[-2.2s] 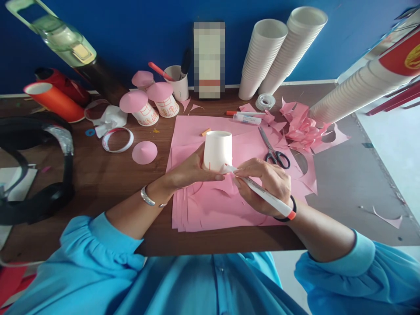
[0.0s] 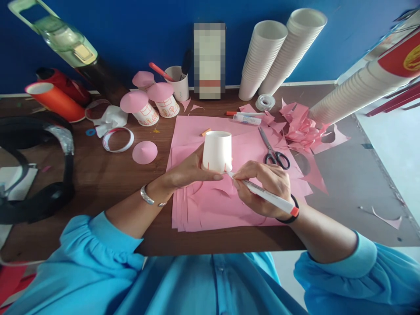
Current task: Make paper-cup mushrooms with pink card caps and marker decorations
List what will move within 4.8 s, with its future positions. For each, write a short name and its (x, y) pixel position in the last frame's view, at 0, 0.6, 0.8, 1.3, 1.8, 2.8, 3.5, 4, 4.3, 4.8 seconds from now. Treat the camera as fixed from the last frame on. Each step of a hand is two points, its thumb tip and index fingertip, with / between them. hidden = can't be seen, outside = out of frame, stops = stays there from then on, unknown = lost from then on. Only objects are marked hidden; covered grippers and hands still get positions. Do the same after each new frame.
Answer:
white marker with red end: (264, 193) (272, 182) (270, 182) (273, 192) (267, 197) (265, 197) (270, 192) (263, 199) (271, 191) (267, 198)
left hand: (225, 180)/(228, 153) (223, 176)/(229, 150) (222, 175)/(232, 147) (222, 181)/(231, 157) (220, 180)/(231, 159) (220, 181)/(231, 162) (218, 174)/(231, 157) (223, 182)/(229, 147) (220, 175)/(232, 160) (222, 180)/(232, 160)
right hand: (238, 177)/(237, 182) (244, 172)/(248, 167) (242, 174)/(245, 170) (241, 181)/(241, 179) (239, 179)/(238, 182) (237, 180)/(238, 182) (243, 181)/(242, 171) (237, 190)/(234, 181) (243, 180)/(240, 170) (240, 183)/(236, 180)

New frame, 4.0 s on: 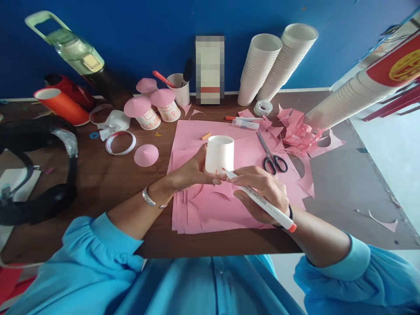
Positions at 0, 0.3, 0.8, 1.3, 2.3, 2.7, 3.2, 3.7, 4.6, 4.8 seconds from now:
white marker with red end: (260, 200) (267, 193) (264, 200) (260, 201) (263, 205) (264, 198) (265, 208) (261, 203) stops
left hand: (222, 184)/(228, 150) (219, 177)/(231, 163) (221, 182)/(231, 163) (223, 185)/(233, 165) (222, 184)/(229, 166) (219, 177)/(232, 160) (217, 177)/(226, 158) (221, 180)/(230, 157) (220, 182)/(226, 163) (220, 182)/(227, 163)
right hand: (235, 192)/(233, 183) (241, 182)/(238, 173) (238, 185)/(235, 182) (233, 185)/(232, 185) (236, 190)/(232, 190) (238, 186)/(234, 182) (236, 192)/(233, 191) (234, 185)/(232, 185) stops

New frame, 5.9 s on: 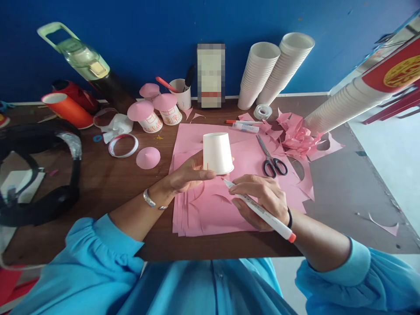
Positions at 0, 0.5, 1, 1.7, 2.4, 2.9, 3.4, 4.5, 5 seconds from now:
white marker with red end: (260, 210) (259, 206) (259, 206) (258, 204) (259, 207) (266, 206) (265, 203) (263, 204) (269, 206)
left hand: (218, 176)/(229, 157) (221, 181)/(232, 162) (223, 182)/(233, 166) (223, 183)/(231, 167) (224, 182)/(232, 170) (217, 180)/(231, 163) (215, 179)/(227, 165) stops
right hand: (235, 199)/(231, 194) (234, 190)/(234, 189) (234, 190)/(234, 188) (235, 186)/(234, 187) (235, 190)/(232, 191) (240, 189)/(238, 189) (240, 186)/(237, 185) (238, 187)/(237, 189) (243, 189)/(240, 192)

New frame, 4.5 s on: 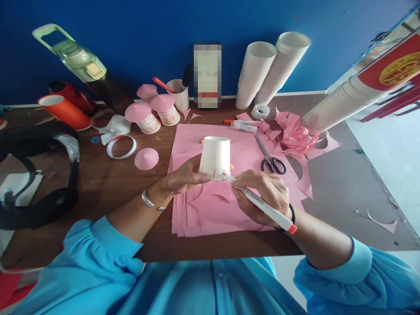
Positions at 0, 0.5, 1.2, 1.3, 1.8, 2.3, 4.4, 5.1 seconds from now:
white marker with red end: (261, 204) (267, 205) (264, 203) (264, 203) (264, 202) (263, 202) (256, 174) (247, 173)
left hand: (212, 180)/(227, 165) (212, 181)/(227, 166) (213, 180)/(225, 167) (213, 181)/(227, 167) (213, 182)/(228, 167) (212, 185)/(228, 167) (211, 179)/(224, 166) (224, 187)/(232, 156)
right hand: (236, 187)/(235, 189) (241, 189)/(238, 192) (239, 187)/(237, 189) (239, 187)/(236, 188) (237, 186)/(235, 188) (237, 186)/(235, 188) (226, 182)/(236, 155) (224, 185)/(228, 155)

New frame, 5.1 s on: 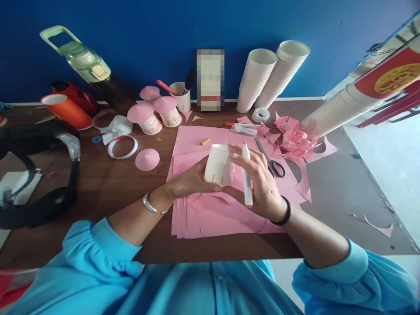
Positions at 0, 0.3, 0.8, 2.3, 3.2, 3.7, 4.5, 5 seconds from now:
white marker with red end: (247, 175) (272, 200) (256, 205) (251, 206) stops
left hand: (225, 189)/(233, 158) (222, 184)/(226, 159) stops
right hand: (225, 186)/(230, 157) (250, 190)/(239, 170) (235, 189)/(235, 191) (229, 192)/(229, 192) stops

